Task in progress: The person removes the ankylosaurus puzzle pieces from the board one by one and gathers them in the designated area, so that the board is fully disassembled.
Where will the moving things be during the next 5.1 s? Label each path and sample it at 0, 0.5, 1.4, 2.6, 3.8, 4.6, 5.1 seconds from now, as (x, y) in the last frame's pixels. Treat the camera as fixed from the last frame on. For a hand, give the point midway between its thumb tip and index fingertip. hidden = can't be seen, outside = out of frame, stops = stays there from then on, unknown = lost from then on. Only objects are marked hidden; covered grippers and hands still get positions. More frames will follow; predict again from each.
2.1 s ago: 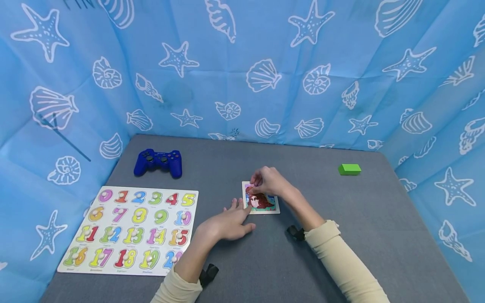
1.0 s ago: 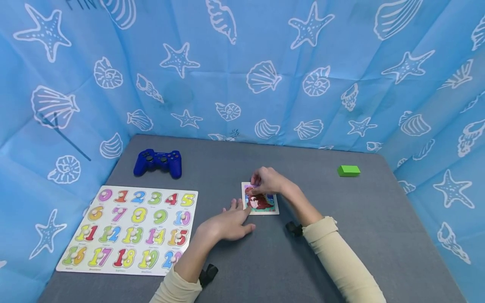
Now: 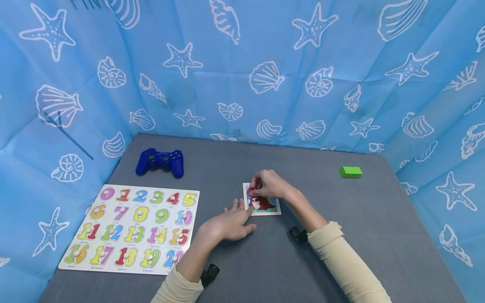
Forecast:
pink and brown corner jigsaw piece: (251, 190) (251, 190) (251, 190) (251, 190) (252, 192) (252, 191) (264, 184)
right hand: (256, 192) (257, 191) (257, 192) (257, 189) (256, 192) (256, 193) (270, 185)

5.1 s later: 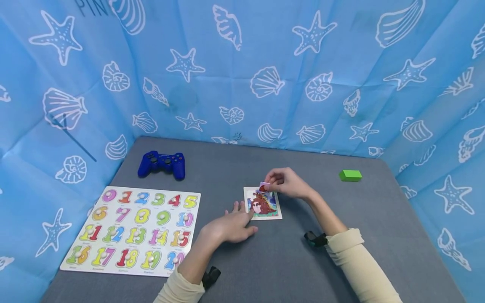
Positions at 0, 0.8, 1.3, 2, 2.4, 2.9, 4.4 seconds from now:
pink and brown corner jigsaw piece: (264, 187) (291, 189) (291, 190) hidden hidden hidden (291, 191)
pink edge jigsaw piece with brown spikes: (261, 194) (261, 194) (261, 194) (261, 194) (261, 194) (260, 193) (299, 186)
right hand: (270, 187) (298, 187) (298, 187) (271, 193) (261, 195) (261, 195) (300, 186)

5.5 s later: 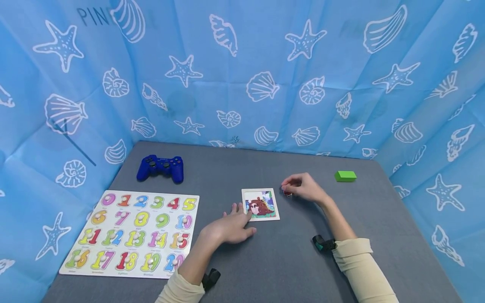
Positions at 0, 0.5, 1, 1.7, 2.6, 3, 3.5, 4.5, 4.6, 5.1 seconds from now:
purple, white and green corner jigsaw piece: (268, 195) (268, 195) (268, 196) (268, 193) (299, 190) (310, 190) stops
right hand: (287, 189) (270, 198) (269, 199) (269, 195) (303, 189) (314, 189) (314, 191) (273, 195) (267, 197) (254, 203)

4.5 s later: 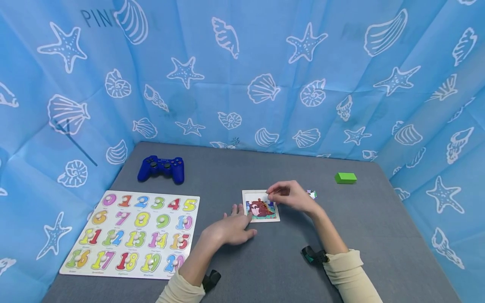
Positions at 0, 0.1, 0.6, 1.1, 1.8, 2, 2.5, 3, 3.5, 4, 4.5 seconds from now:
blue and brown edge jigsaw piece with dinosaur face: (251, 205) (251, 205) (251, 205) (251, 204) (263, 195) (275, 193) (289, 201) (289, 203) hidden hidden hidden
right hand: (273, 196) (268, 198) (254, 204) (254, 205) (266, 195) (277, 192) (292, 201) (289, 198) (265, 202) stops

